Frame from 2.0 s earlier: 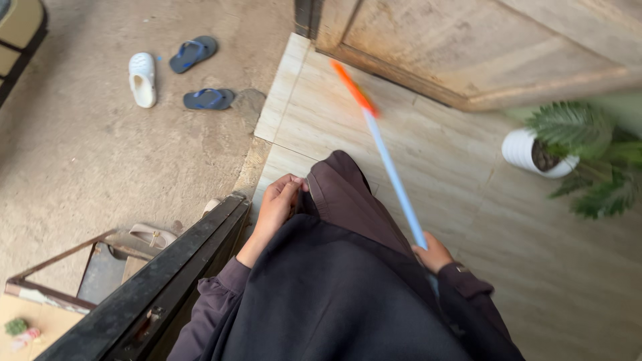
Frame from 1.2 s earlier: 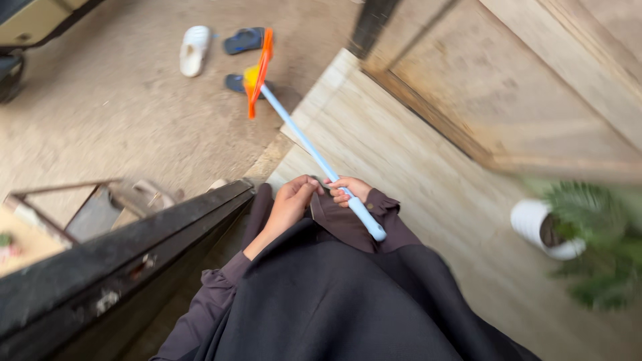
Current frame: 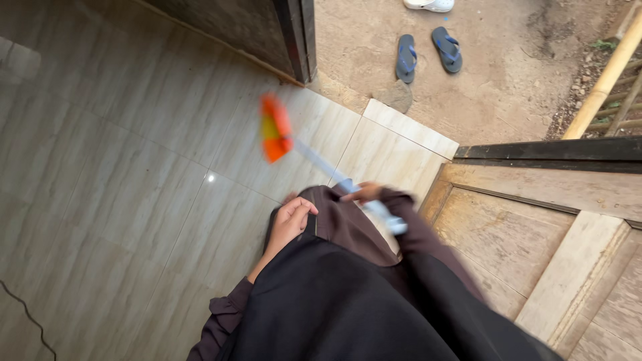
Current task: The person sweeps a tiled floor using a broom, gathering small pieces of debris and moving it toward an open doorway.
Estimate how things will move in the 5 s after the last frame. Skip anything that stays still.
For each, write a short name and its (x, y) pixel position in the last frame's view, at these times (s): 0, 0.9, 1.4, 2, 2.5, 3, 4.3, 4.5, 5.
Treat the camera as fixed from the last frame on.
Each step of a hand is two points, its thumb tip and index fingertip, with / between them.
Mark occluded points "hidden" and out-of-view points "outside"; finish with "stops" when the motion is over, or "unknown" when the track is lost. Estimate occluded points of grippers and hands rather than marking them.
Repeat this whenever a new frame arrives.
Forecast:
broom with orange head and light blue handle: (323, 166) (343, 213) (453, 159) (412, 172) (404, 152) (404, 142) (424, 156) (399, 174) (384, 172)
left hand: (307, 204)/(313, 213) (325, 203)/(331, 213) (302, 204)/(309, 213) (331, 137)/(335, 149) (326, 33)/(326, 48) (332, 31)/(331, 44) (360, 61)/(356, 74) (361, 63)/(356, 76) (365, 52)/(360, 66)
right hand: (348, 198)/(352, 199) (374, 258)/(373, 246) (442, 204)/(452, 198) (424, 216)/(429, 201) (396, 191)/(407, 183) (401, 177)/(399, 175) (402, 204)/(405, 195) (386, 218)/(384, 212) (363, 216)/(368, 206)

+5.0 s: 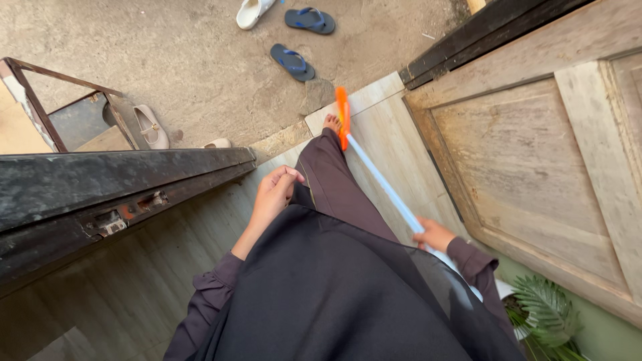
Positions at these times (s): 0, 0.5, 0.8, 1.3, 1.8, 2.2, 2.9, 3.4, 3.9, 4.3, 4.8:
broom with orange head and light blue handle: (386, 188) (413, 204) (428, 210) (417, 208) (434, 221) (448, 190) (392, 201) (413, 215) (370, 170) (365, 202) (349, 190)
left hand: (292, 173)/(300, 182) (299, 171)/(306, 181) (301, 177)/(307, 186) (304, 170)/(310, 180) (313, 151)/(319, 161) (309, 165)/(314, 175) (318, 181)/(322, 191) (312, 190)/(318, 199) (312, 195)/(319, 203) (311, 205)/(318, 214) (333, 230)/(341, 235)
right hand: (411, 238)/(403, 221) (454, 266)/(450, 235) (461, 249)/(454, 245) (436, 241)/(435, 237) (466, 297)/(470, 269) (454, 266)/(463, 240) (407, 254)/(404, 253) (409, 271)/(415, 254) (400, 245)/(396, 219) (375, 243)/(377, 243) (403, 249)/(394, 239)

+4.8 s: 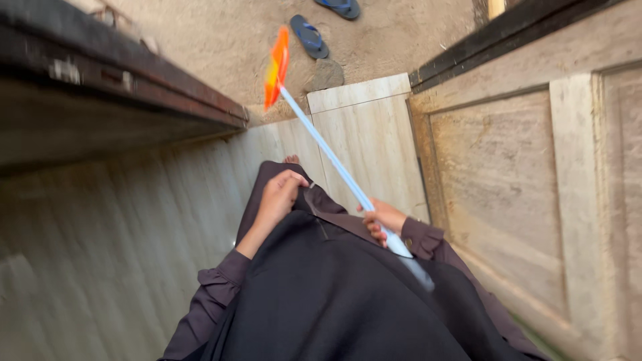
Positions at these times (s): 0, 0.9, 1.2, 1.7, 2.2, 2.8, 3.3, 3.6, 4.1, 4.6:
broom with orange head and light blue handle: (326, 150) (341, 188) (340, 208) (326, 273) (363, 142) (431, 275) (382, 181) (382, 122) (387, 305) (323, 232)
left hand: (298, 177)/(305, 185) (289, 300)/(300, 301) (285, 321)/(296, 321) (293, 314)/(303, 314) (301, 274)/(310, 277) (316, 195)/(320, 205) (276, 181)/(279, 192) (282, 186)/(284, 196) (318, 205)/(317, 216) (260, 237)/(261, 247)
right hand: (364, 219)/(358, 210) (370, 205)/(374, 202) (389, 247)/(381, 226) (360, 271)/(355, 258) (391, 185)/(391, 167) (418, 328)/(426, 323) (370, 189)/(370, 195) (382, 176)/(378, 163) (349, 334)/(355, 336) (316, 255)/(317, 263)

